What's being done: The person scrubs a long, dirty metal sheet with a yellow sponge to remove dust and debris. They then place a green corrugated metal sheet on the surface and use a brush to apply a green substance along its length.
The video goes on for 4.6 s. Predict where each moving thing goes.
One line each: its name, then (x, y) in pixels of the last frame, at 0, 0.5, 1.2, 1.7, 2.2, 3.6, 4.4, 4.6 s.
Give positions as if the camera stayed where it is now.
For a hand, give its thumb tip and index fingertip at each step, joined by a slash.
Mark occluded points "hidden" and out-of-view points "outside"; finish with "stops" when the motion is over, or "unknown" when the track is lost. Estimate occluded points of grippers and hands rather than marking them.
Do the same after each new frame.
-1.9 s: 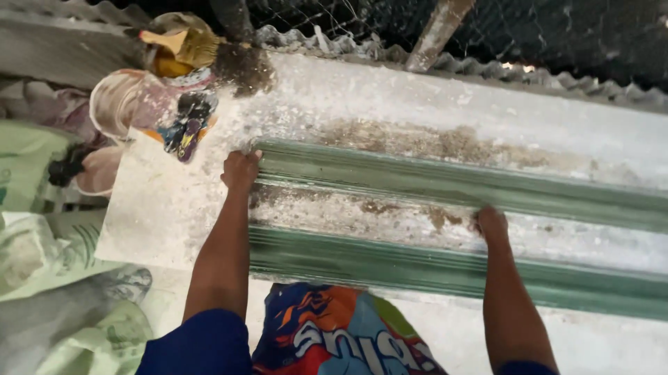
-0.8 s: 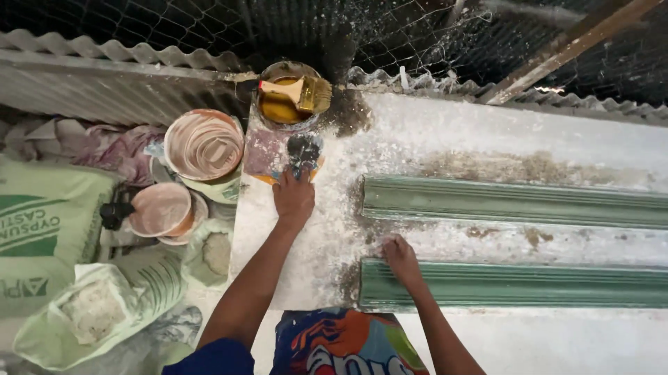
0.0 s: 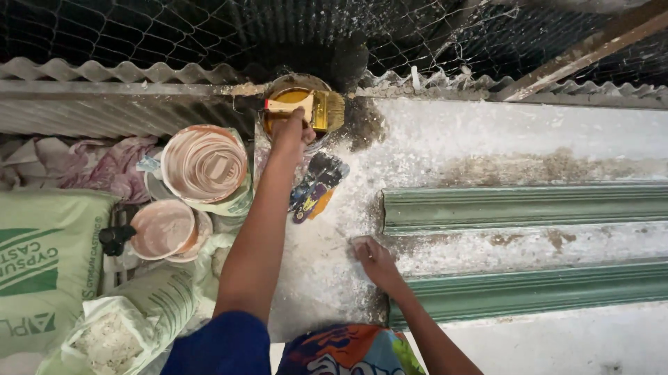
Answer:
wooden-handled paintbrush: (304, 108) (288, 86) (304, 86) (282, 92) (381, 209) outside outside outside
left hand: (300, 108)/(299, 120) (296, 97)/(286, 87) (308, 101)/(316, 88) (284, 104)/(282, 106) (367, 207)/(367, 189) outside outside outside
right hand: (358, 246)/(354, 247) (353, 251)/(347, 252) (353, 252)/(349, 252) (413, 248)/(413, 257) (448, 289)/(441, 286) (597, 325)/(584, 315) outside outside

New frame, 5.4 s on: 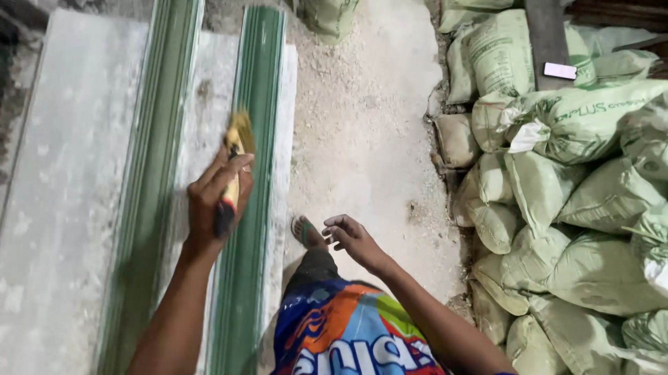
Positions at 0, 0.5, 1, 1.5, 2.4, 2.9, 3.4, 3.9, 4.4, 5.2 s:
wooden-handled paintbrush: (234, 167) (317, 80) (345, 21) outside (180, 100) outside outside outside outside outside
left hand: (241, 170)/(248, 161) (327, 90)/(333, 82) (353, 36)/(364, 25) outside (215, 108)/(207, 92) (87, 298)/outside outside outside outside outside
right hand: (332, 228)/(326, 224) (360, 177)/(354, 177) (368, 158)/(363, 158) (377, 159)/(367, 161) (367, 168)/(358, 170) (299, 253)/(292, 253) (238, 373)/(230, 368) outside outside outside

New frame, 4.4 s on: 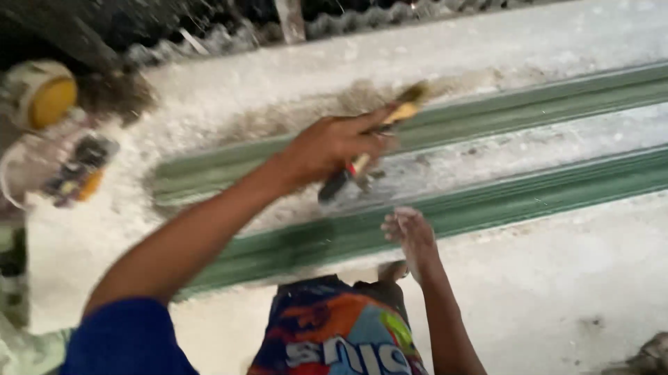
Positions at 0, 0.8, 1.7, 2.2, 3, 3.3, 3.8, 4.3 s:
wooden-handled paintbrush: (378, 135) (179, 158) (186, 253) (166, 272) (253, 239) (305, 226) (414, 187) (524, 134)
left hand: (379, 158)/(385, 150) (186, 177)/(184, 172) (204, 252)/(203, 242) (180, 270)/(174, 263) (260, 244)/(254, 242) (310, 232)/(305, 236) (427, 194)/(411, 204) (538, 140)/(522, 149)
right hand: (403, 219)/(397, 212) (360, 224)/(356, 217) (311, 229)/(308, 223) (305, 231)/(302, 225) (337, 245)/(335, 239) (360, 266)/(359, 258) (463, 258)/(456, 251) (599, 213)/(588, 207)

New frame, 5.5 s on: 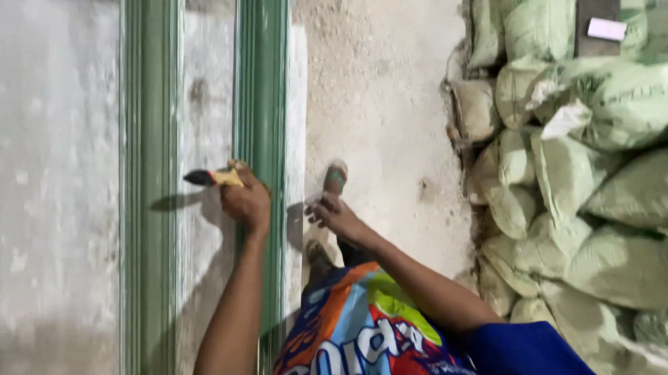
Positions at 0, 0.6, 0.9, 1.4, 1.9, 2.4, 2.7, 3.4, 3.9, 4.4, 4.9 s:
wooden-handled paintbrush: (228, 178) (271, 85) (277, 65) (262, 35) (296, 39) (304, 82) (304, 98) (272, 223) (229, 343) outside outside
left hand: (241, 165)/(239, 180) (283, 79)/(280, 92) (289, 59)/(285, 74) (278, 29)/(277, 46) (308, 47)/(291, 55) (310, 89)/(310, 76) (307, 108)/(300, 105) (278, 235)/(261, 236) (236, 354)/(217, 349) outside outside
right hand: (314, 203)/(311, 203) (320, 127)/(321, 127) (315, 135)/(328, 113) (313, 147)/(335, 126) (309, 131)/(333, 111) (326, 97)/(348, 91) (335, 111)/(340, 111) (313, 229)/(314, 219) (297, 341)/(295, 329) outside outside

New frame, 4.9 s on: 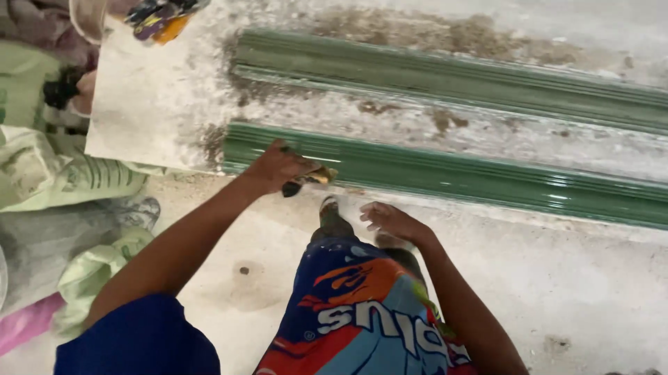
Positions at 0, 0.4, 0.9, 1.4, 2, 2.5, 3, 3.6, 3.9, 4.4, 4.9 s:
wooden-handled paintbrush: (313, 178) (238, 171) (180, 137) (355, 155) (538, 192) outside outside outside outside outside outside
left hand: (302, 179)/(317, 168) (229, 176)/(242, 157) (199, 146)/(196, 122) (371, 162)/(363, 156) (548, 198)/(550, 183) outside outside outside outside outside (603, 373)/(572, 355)
right hand: (366, 213)/(361, 211) (363, 204)/(359, 205) (385, 218)/(381, 211) (416, 237)/(411, 226) (584, 276)/(570, 265) outside outside outside outside outside (586, 312)/(580, 313)

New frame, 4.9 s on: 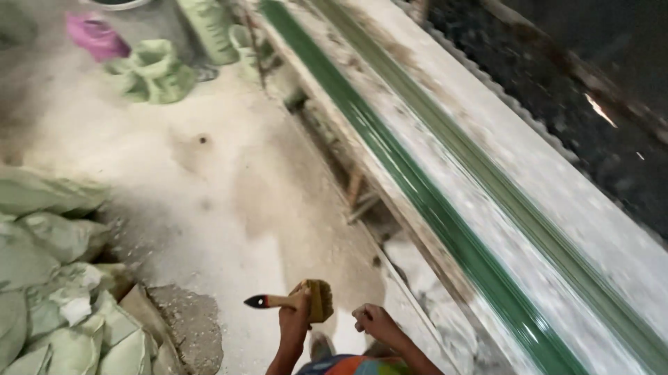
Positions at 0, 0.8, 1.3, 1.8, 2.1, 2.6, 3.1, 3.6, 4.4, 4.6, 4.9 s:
wooden-handled paintbrush: (296, 301) (216, 161) (198, 65) outside outside outside outside outside (329, 19) (344, 37) (357, 41)
left hand: (306, 294)/(306, 286) (220, 149)/(223, 154) (203, 56)/(208, 64) outside outside outside outside outside (320, 15)/(326, 17) (335, 33)/(341, 37) (347, 39)/(355, 33)
right hand: (356, 313)/(354, 319) (281, 144)/(281, 150) (243, 61)/(241, 67) (250, 17)/(249, 20) (263, 1)/(264, 6) (300, 13)/(317, 27) (297, 14)/(310, 23) (292, 7)/(314, 13) (291, 21)/(313, 20) (289, 10)/(308, 12) (313, 33)/(325, 37)

